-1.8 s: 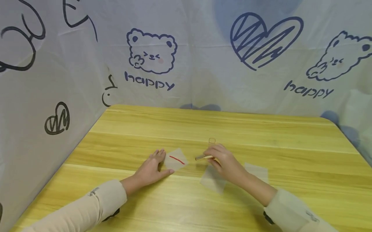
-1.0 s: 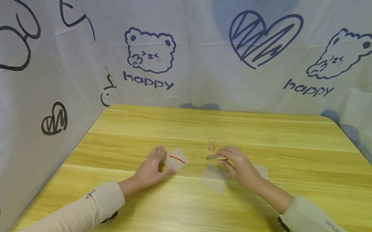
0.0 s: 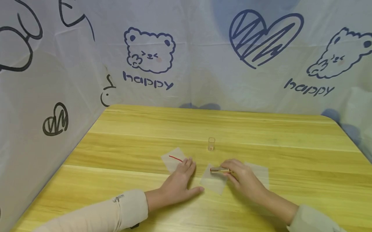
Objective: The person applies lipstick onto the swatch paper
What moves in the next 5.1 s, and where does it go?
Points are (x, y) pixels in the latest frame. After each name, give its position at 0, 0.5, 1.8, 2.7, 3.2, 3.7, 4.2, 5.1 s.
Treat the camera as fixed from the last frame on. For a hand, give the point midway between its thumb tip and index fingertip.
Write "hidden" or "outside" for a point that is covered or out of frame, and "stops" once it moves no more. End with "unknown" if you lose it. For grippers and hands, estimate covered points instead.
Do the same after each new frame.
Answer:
red lipstick in a metallic tube: (221, 170) (222, 171) (217, 169) (216, 169) (216, 170) (217, 171) (219, 173) (223, 177)
left hand: (198, 172) (206, 178) (207, 176) unknown

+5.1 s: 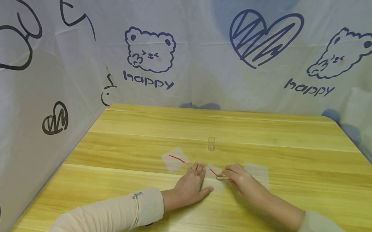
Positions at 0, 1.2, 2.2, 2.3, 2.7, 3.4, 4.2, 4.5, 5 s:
red lipstick in a metallic tube: (224, 177) (226, 183) (239, 167) (242, 166) (253, 163) (263, 164) (262, 166) stops
right hand: (221, 174) (222, 179) (236, 166) (239, 165) (248, 161) (261, 163) (260, 164) stops

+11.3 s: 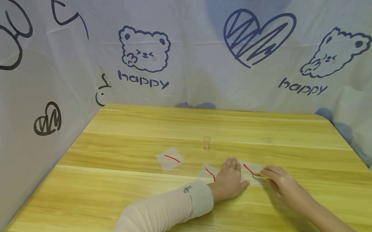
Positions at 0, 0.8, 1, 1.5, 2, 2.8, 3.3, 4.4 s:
red lipstick in a metallic tube: (262, 177) (265, 179) (266, 180) (267, 182) (270, 178) (272, 157) (263, 151) (230, 161)
right hand: (255, 170) (261, 176) (262, 177) (263, 179) (264, 175) (268, 157) (261, 154) (229, 164)

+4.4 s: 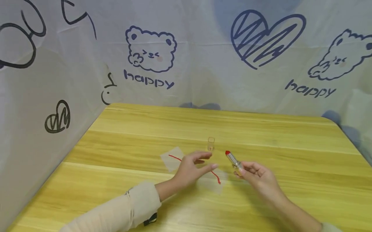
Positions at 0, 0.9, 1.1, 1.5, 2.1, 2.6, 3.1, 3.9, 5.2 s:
red lipstick in a metallic tube: (235, 163) (218, 171) (217, 171) (215, 170) (213, 168) stops
right hand: (234, 166) (217, 171) (216, 171) (213, 171) (209, 169) (207, 169) stops

